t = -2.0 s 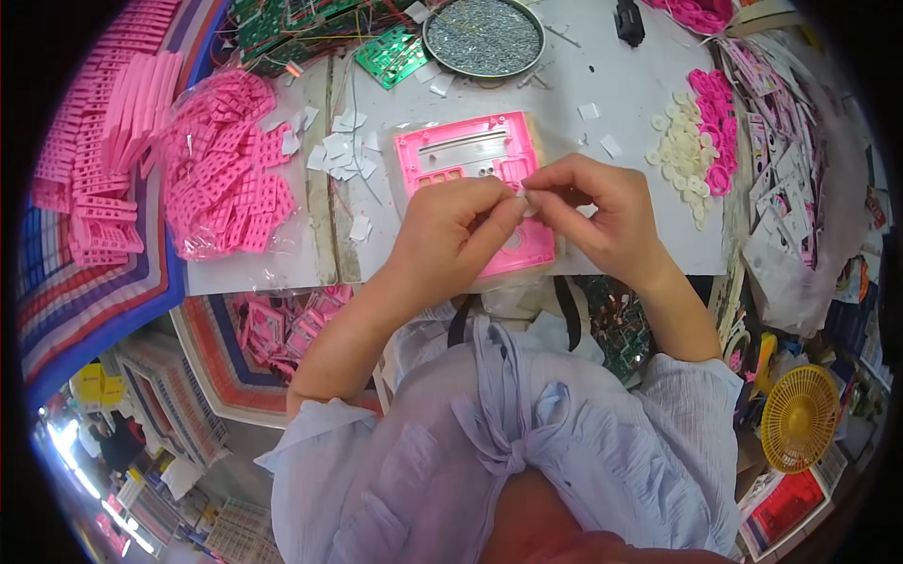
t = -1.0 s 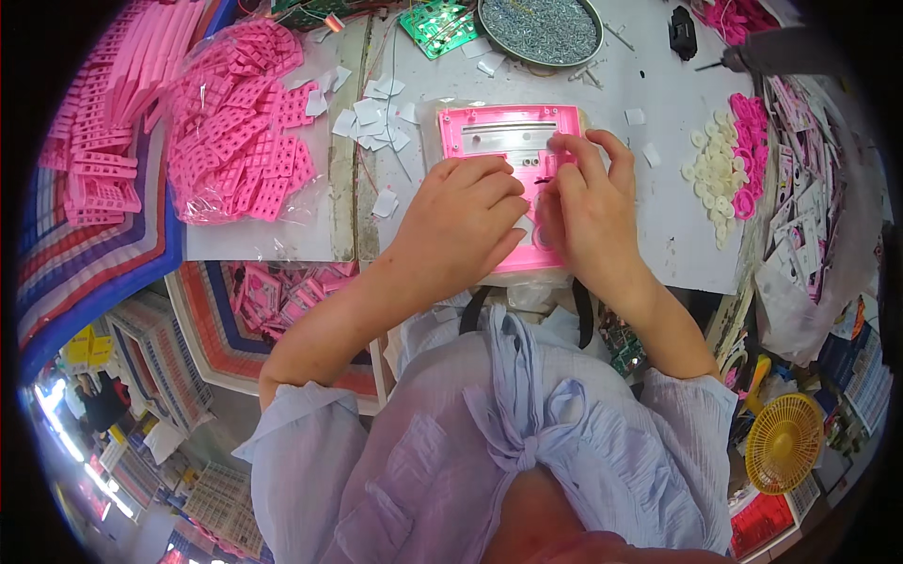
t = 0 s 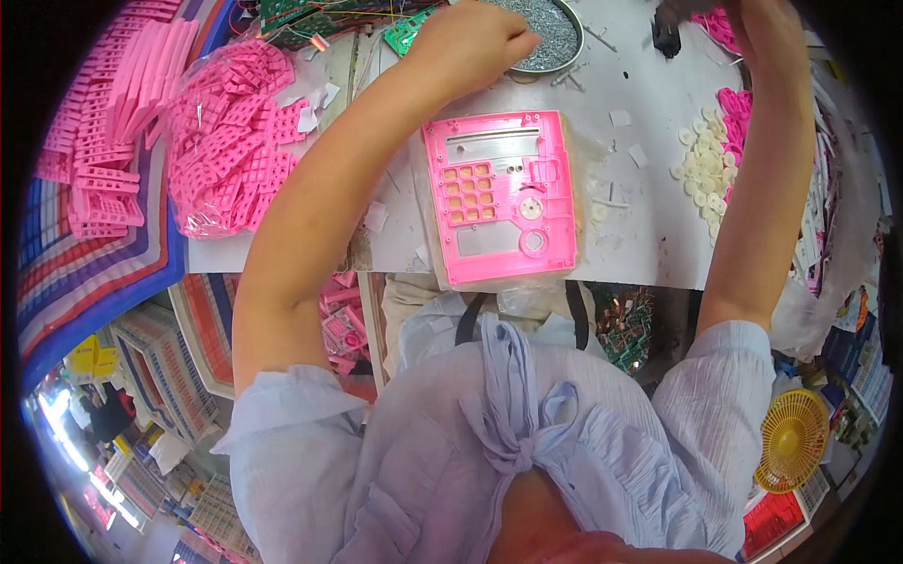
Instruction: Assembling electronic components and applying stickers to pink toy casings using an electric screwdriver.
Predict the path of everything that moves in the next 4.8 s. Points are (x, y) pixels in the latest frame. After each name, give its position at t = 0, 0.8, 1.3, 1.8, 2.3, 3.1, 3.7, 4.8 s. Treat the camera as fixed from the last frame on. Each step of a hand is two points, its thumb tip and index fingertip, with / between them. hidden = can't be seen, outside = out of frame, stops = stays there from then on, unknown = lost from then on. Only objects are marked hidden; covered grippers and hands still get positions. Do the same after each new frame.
gray electric screwdriver: hidden (745, 256) (695, 214) (714, 147) (765, 101) hidden hidden hidden
pink keypad button grid: hidden hidden hidden hidden (274, 97) (480, 255) (478, 199) hidden
left hand: (524, 56)/(511, 57) (531, 239)/(532, 220) (512, 240)/(524, 224) (499, 235)/(509, 213) (279, 116)/(281, 118) (451, 239)/(485, 231) (406, 235)/(416, 221) outside/(275, 8)

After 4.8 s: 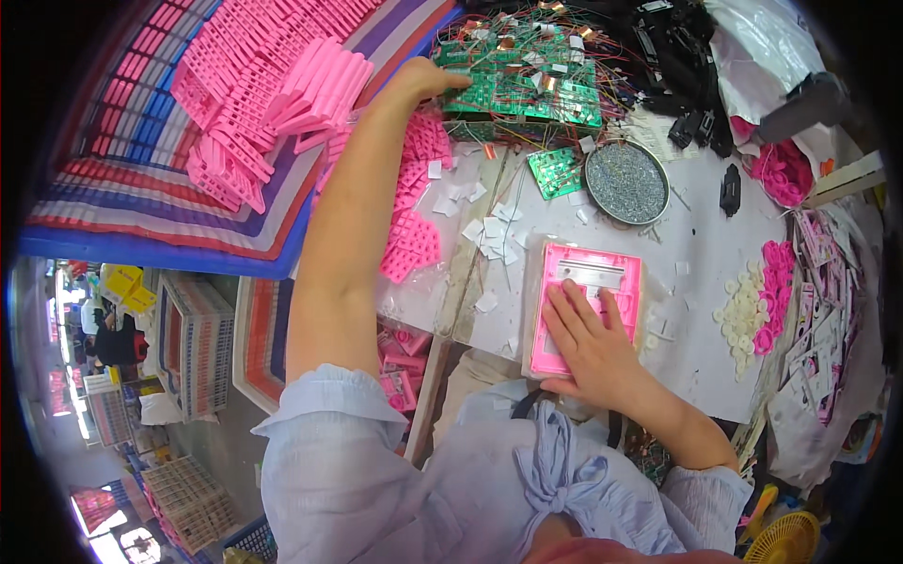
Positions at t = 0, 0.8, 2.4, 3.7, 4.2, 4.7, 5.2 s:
brown-backed circuit board with wires: (473, 87) (511, 123) (492, 257) (572, 320) (572, 310) (562, 301) (561, 305)
left hand: (468, 85)/(440, 90) (498, 134)/(494, 137) (491, 275)/(504, 238) (534, 401)/(544, 345) (508, 368)/(512, 318) (543, 379)/(557, 331) (605, 212)/(606, 205)
right hand: (548, 386)/(550, 307) (606, 287)/(581, 236) (651, 242)/(621, 248) (580, 327)/(565, 289) (576, 313)/(571, 277) (580, 333)/(580, 296) (567, 350)/(572, 307)

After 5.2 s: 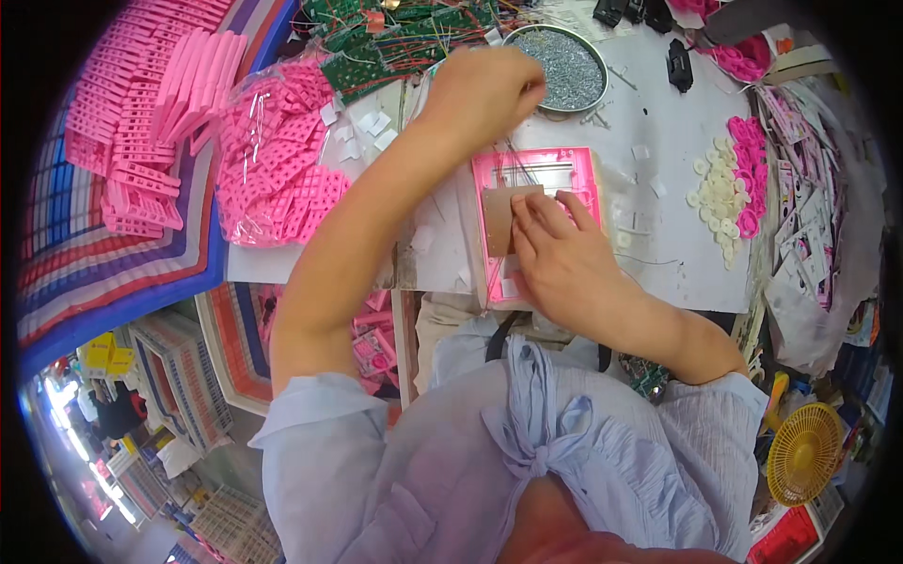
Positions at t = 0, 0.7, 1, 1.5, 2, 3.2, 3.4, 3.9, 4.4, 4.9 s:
gray electric screwdriver: (748, 17) (709, 19) (746, 107) (765, 195) (779, 170) (702, 160) (723, 209) (688, 197) (647, 255) (706, 217)
left hand: (536, 106)/(535, 98) (571, 118)/(559, 111) (550, 214)/(557, 203) (561, 223)/(564, 210) (534, 64)/(536, 65) (522, 248)/(524, 237) (536, 245)/(537, 235) (530, 65)/(525, 68) (537, 60)/(530, 64) (506, 253)/(507, 243)
right hand: (529, 269)/(522, 220) (744, 23)/outside (632, 112)/(611, 38) (670, 204)/(648, 91) (688, 154)/(682, 80) (548, 196)/(551, 133) (599, 241)/(583, 148) (559, 229)/(554, 160) (504, 271)/(522, 239) (556, 263)/(544, 178)

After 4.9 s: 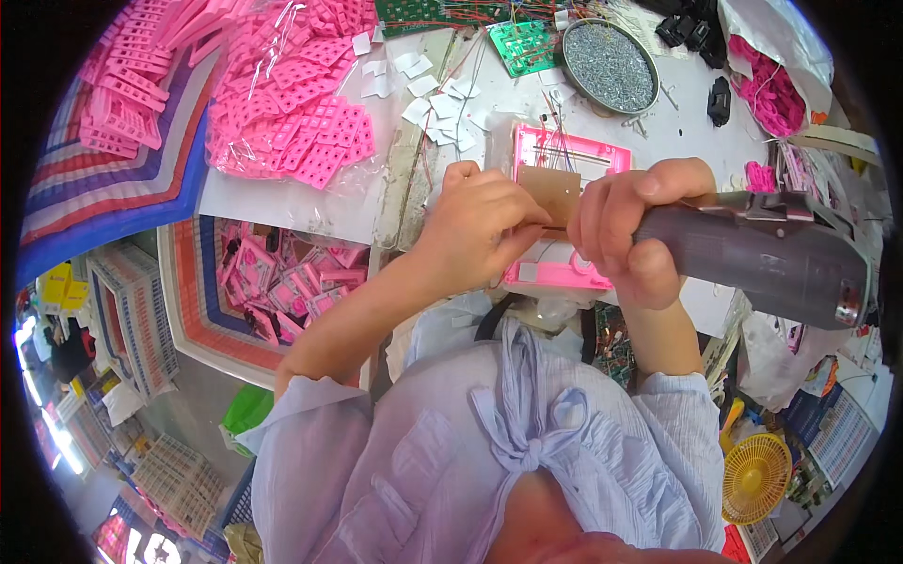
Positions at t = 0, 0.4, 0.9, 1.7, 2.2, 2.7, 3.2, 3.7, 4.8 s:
gray electric screwdriver: (748, 254) (735, 228) (667, 158) hidden hidden (749, 99) stops
left hand: (528, 234)/(534, 224) (529, 216)/(522, 203) (528, 277)/(525, 263) (532, 244)/(529, 229) (532, 240)/(527, 229) (525, 243)/(521, 234) (529, 240)/(528, 232) stops
right hand: (639, 265)/(644, 176) (589, 206)/(608, 150) (522, 167)/(543, 147) (548, 236)/(552, 225) (545, 231)/(556, 225) (553, 232)/(562, 228) (552, 233)/(561, 226) (552, 225)/(558, 215) (554, 254)/(558, 245)

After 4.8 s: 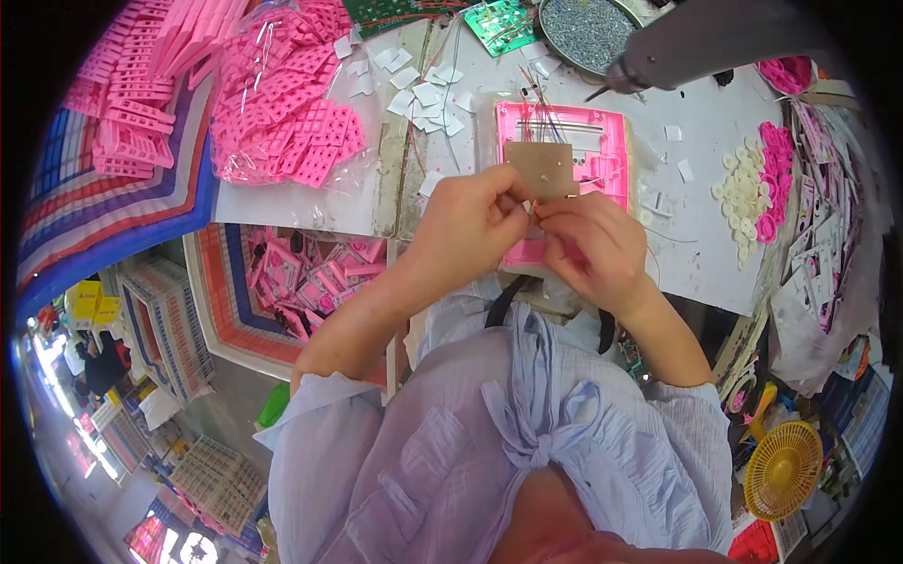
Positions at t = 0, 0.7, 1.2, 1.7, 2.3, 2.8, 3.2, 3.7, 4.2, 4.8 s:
left hand: (525, 216)/(527, 207) (528, 226)/(536, 203) (496, 263)/(484, 207) (486, 216)/(507, 201) (555, 234)/(559, 226) (557, 271)/(569, 260) (549, 274)/(589, 264) (554, 273)/(599, 258) (532, 122)/(522, 100) (554, 124)/(553, 113)
right hand: (551, 231)/(551, 220) (546, 248)/(544, 230) (553, 269)/(533, 232) (558, 278)/(531, 236) (589, 240)/(588, 218) (605, 266)/(612, 254) (605, 262)/(608, 248) (617, 228)/(611, 196) (558, 126)/(571, 124) (580, 171)/(576, 140)

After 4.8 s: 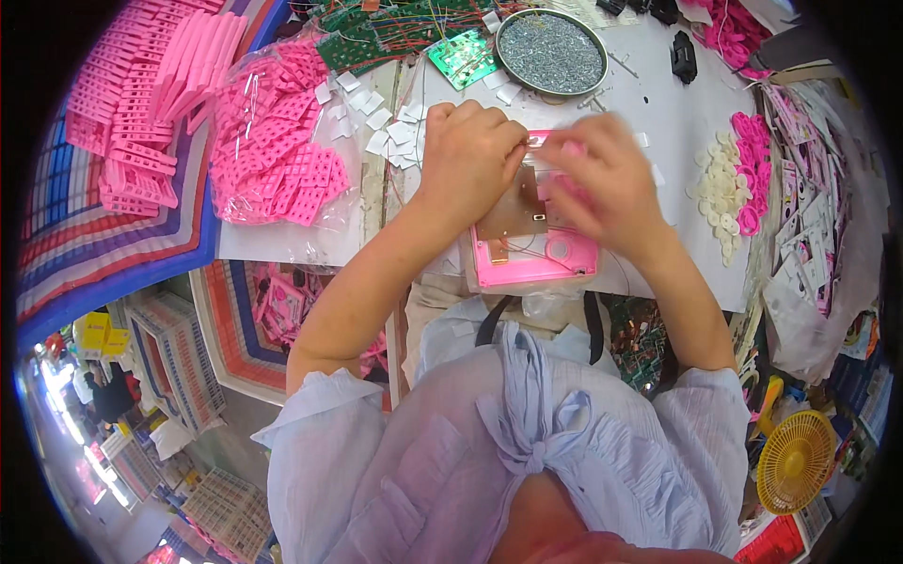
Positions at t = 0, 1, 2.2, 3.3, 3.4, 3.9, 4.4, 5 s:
left hand: (523, 148)/(521, 137) (539, 175)/(539, 169) (521, 158)/(522, 147) (530, 151)/(533, 139) (513, 119)/(508, 106) (508, 131)/(506, 122) (528, 165)/(527, 141) (518, 169)/(510, 155)
right hand: (546, 190)/(537, 162) (564, 217)/(571, 213) (570, 200)/(558, 188) (563, 205)/(556, 183) (563, 206)/(556, 186) (577, 201)/(566, 171) (548, 157)/(548, 153) (566, 201)/(554, 181)

